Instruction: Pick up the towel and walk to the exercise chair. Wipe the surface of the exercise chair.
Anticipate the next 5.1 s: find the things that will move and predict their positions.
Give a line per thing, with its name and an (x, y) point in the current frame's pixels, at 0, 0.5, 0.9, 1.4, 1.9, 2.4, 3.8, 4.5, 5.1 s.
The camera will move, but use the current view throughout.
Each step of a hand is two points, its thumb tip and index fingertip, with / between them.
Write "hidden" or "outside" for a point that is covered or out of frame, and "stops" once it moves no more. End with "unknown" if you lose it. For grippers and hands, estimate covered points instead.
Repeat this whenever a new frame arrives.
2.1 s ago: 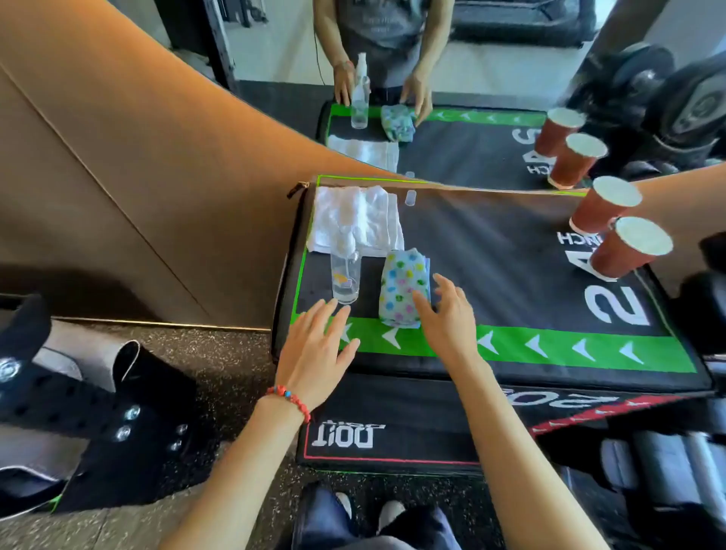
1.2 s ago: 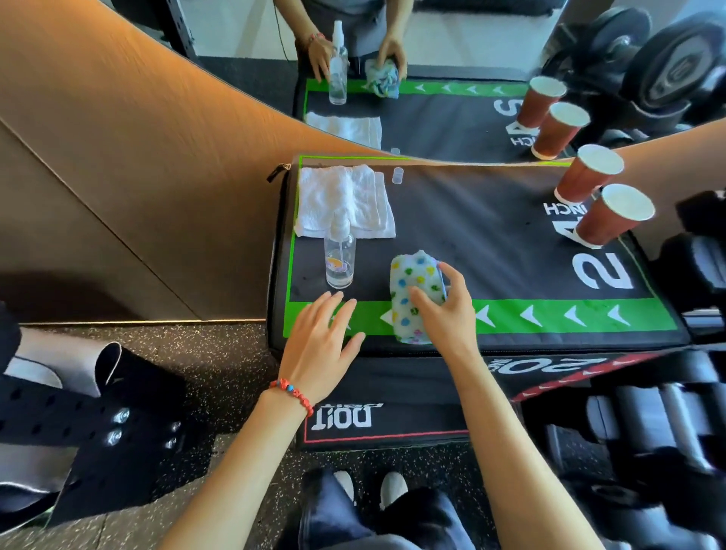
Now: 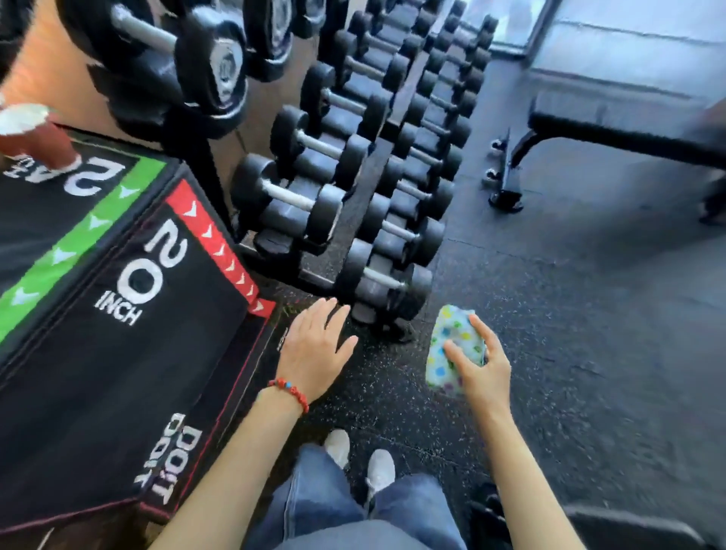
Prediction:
light blue polka-dot towel: (454, 349) (587, 504) outside outside outside outside outside outside outside
left hand: (352, 336)/(340, 318) (497, 385)/(494, 360) (596, 516)/(586, 477) outside outside/(675, 514) outside/(636, 549) (557, 549)/(553, 518) outside/(572, 523) outside/(594, 520)
right hand: (443, 345)/(464, 316) (584, 488)/(632, 490) outside outside outside outside outside/(603, 545) outside outside

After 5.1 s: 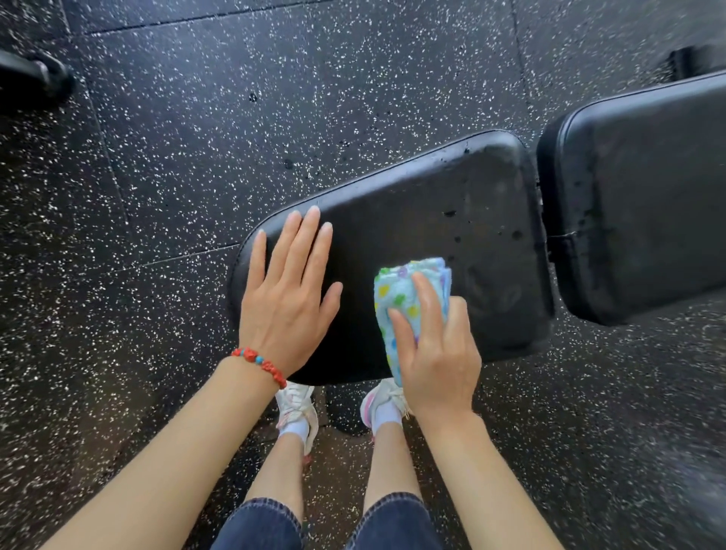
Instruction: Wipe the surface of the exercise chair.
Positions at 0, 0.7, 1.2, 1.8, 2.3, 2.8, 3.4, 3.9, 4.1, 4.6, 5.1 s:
light blue polka-dot towel: (410, 308) (480, 246) (518, 308) (549, 280) (627, 223) (629, 245) (651, 185) (689, 137) (704, 189) outside (704, 115)
left hand: (331, 270)/(316, 219) (376, 252)/(366, 198) (407, 253)/(398, 201) (457, 263)/(441, 212) (524, 236)/(514, 186) (524, 234)/(513, 186) (529, 231)/(521, 181) (611, 195)/(607, 140) stops
right hand: (399, 305)/(422, 277) (466, 230)/(487, 206) (511, 301)/(526, 277) (552, 266)/(553, 235) (619, 213)/(638, 191) (608, 239)/(646, 216) (636, 177)/(670, 158) (684, 123)/(716, 104) (691, 182)/(725, 161) outside (709, 103)/(714, 82)

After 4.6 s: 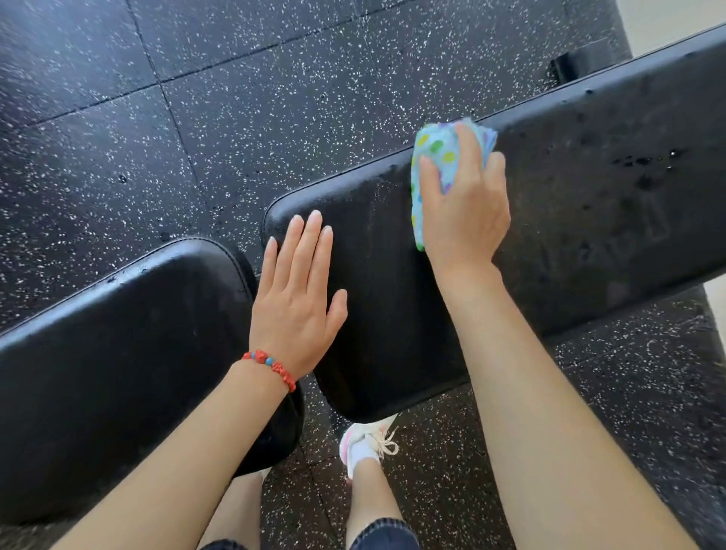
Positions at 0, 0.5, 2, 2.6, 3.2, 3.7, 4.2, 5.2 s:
light blue polka-dot towel: (446, 170) (410, 188) (560, 199) (593, 242) (637, 223) (621, 160) (574, 119) outside
left hand: (336, 281)/(321, 225) (335, 279)/(317, 225) (456, 254)/(433, 204) (472, 251)/(444, 201) (540, 218)/(512, 167) (539, 216)/(512, 167) (532, 180)/(497, 135) (586, 165)/(550, 115)
right hand: (429, 159)/(462, 124) (398, 181)/(417, 151) (542, 197)/(559, 167) (583, 235)/(595, 206) (623, 218)/(631, 189) (614, 157)/(616, 130) (570, 113)/(573, 89) outside

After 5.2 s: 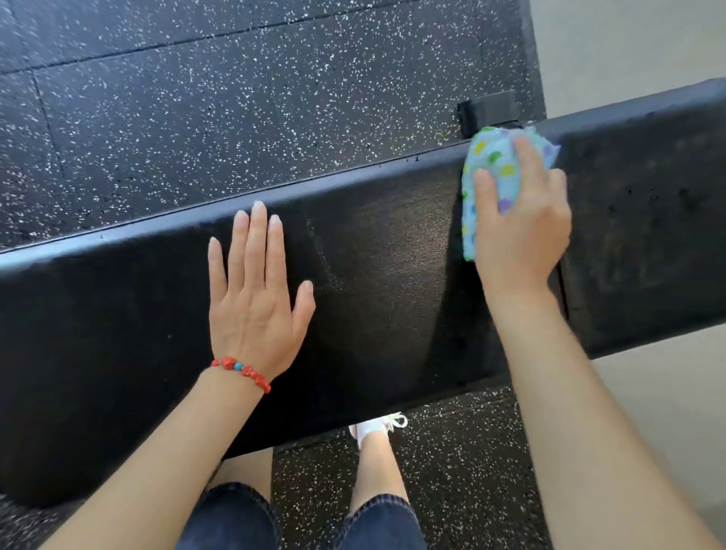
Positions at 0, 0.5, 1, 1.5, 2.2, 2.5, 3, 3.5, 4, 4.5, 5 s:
light blue polka-dot towel: (499, 181) (514, 211) (559, 300) (574, 232) (656, 166) (658, 225) (716, 151) outside outside outside outside
left hand: (301, 271)/(264, 214) (359, 265)/(330, 208) (388, 265)/(358, 209) (479, 249)/(462, 191) (549, 230)/(537, 168) (551, 218)/(543, 158) (589, 204)/(590, 142) (605, 207)/(605, 146) (651, 243)/(657, 183) (642, 243)/(649, 183) (672, 247)/(642, 196)
right hand: (479, 172)/(509, 139) (496, 207)/(520, 177) (547, 293)/(574, 267) (562, 213)/(591, 190) (659, 143)/(694, 116) (647, 213)/(674, 195) (714, 130)/outside outside outside outside outside

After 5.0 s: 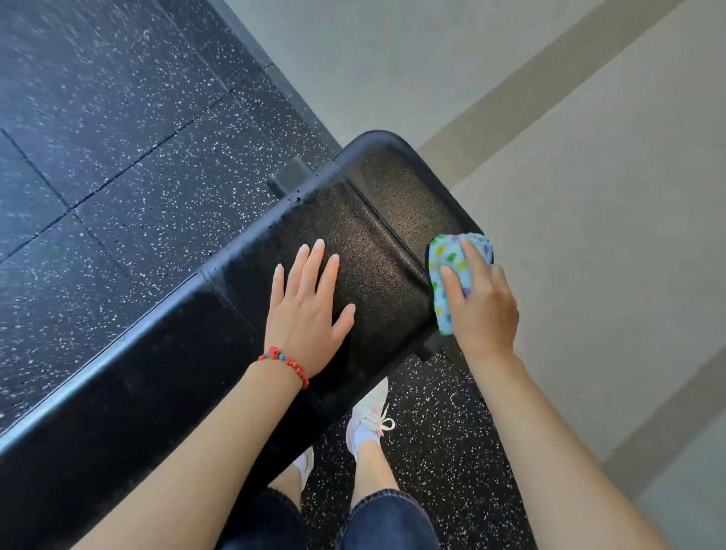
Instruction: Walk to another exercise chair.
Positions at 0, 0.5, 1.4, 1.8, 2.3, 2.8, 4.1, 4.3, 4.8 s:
light blue polka-dot towel: (456, 276) (610, 457) outside hidden hidden hidden hidden hidden hidden
left hand: (349, 300)/(328, 261) (429, 397)/(406, 338) outside unknown
right hand: (444, 267)/(462, 239) (621, 430)/(644, 411) outside unknown

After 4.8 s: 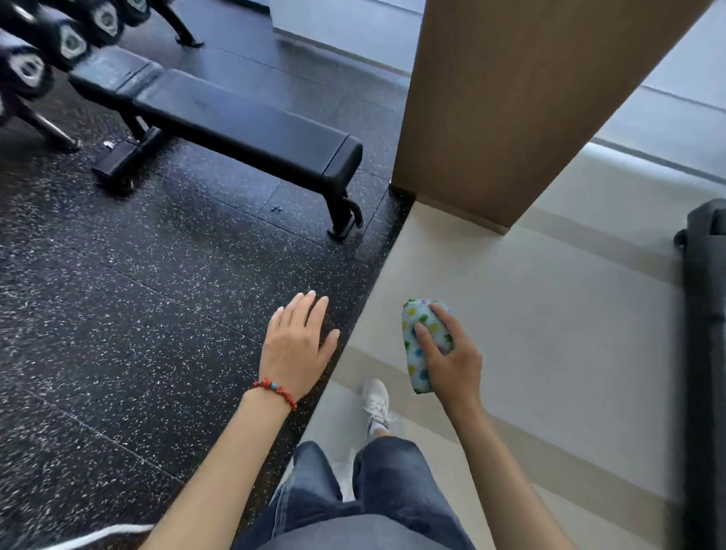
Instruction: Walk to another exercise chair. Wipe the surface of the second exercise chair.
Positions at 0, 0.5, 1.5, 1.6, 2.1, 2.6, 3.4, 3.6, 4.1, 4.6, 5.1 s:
light blue polka-dot towel: (424, 341) (375, 212) (342, 128) (344, 132) (338, 166) (348, 146) (321, 151) (333, 137) (309, 143) (293, 140) (297, 128)
left hand: (333, 327)/(318, 309) (309, 210)/(293, 206) (301, 112)/(297, 115) (309, 118)/(305, 120) (316, 155)/(315, 149) (314, 163)/(315, 152) (291, 143)/(292, 135) (287, 145)/(290, 135) (287, 144)/(289, 134) (268, 138)/(267, 127) (267, 139)/(265, 128)
right hand: (417, 326)/(429, 303) (366, 202)/(371, 186) (339, 122)/(347, 117) (341, 127)/(348, 123) (336, 160)/(345, 163) (344, 143)/(352, 141) (319, 147)/(327, 145) (329, 130)/(339, 129) (307, 140)/(314, 136) (291, 139)/(295, 135) (293, 128)/(298, 121)

